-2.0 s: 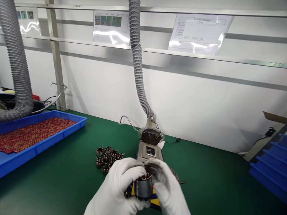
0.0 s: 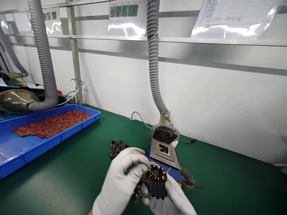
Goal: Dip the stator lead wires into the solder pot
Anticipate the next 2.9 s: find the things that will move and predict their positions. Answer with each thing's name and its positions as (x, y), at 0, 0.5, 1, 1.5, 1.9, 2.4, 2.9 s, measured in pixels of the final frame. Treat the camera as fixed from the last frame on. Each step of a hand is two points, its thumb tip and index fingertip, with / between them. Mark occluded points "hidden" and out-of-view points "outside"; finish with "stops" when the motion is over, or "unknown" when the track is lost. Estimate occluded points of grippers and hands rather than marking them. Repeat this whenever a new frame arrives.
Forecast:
left hand: (145, 161)/(149, 168) (152, 168)/(154, 175) (144, 156)/(146, 165) (147, 160)/(147, 166) (144, 160)/(141, 161) (136, 150)/(134, 143) (143, 160)/(141, 150)
right hand: (165, 178)/(150, 163) (162, 177)/(148, 165) (163, 177)/(149, 163) (166, 173)/(146, 175) (158, 188)/(149, 164) (148, 182)/(155, 169) (152, 183)/(156, 172)

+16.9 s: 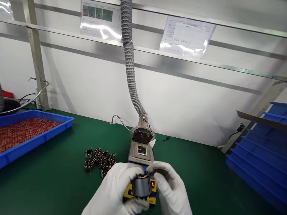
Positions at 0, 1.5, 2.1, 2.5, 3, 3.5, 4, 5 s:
black stator with copper windings: (142, 186) (133, 182) (129, 184) (127, 185) (136, 179) (130, 185) (129, 182) (127, 186)
left hand: (152, 204)/(145, 175) (137, 193)/(142, 171) (134, 177)/(133, 177) (115, 163)/(114, 152) (127, 188)/(125, 153) (125, 169)/(126, 164) (116, 167)/(124, 146) (124, 170)/(124, 164)
right hand: (155, 171)/(153, 169) (139, 171)/(128, 166) (132, 178)/(127, 164) (133, 184)/(124, 168) (146, 168)/(132, 164) (137, 174)/(123, 169) (119, 189)/(135, 173) (124, 190)/(131, 177)

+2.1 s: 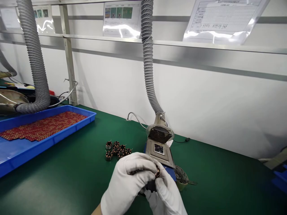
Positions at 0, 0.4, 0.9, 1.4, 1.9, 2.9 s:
black stator with copper windings: (152, 179) (150, 180) (159, 176) (153, 181) (152, 178) (150, 181)
left hand: (158, 173)/(157, 174) (139, 157)/(137, 146) (149, 182)/(147, 149) (148, 164)/(148, 160) (142, 161)/(146, 142) (146, 165)/(146, 159)
right hand: (156, 175)/(148, 160) (157, 180)/(146, 164) (170, 167)/(155, 161) (160, 171)/(145, 164) (142, 182)/(159, 170) (146, 184)/(154, 173)

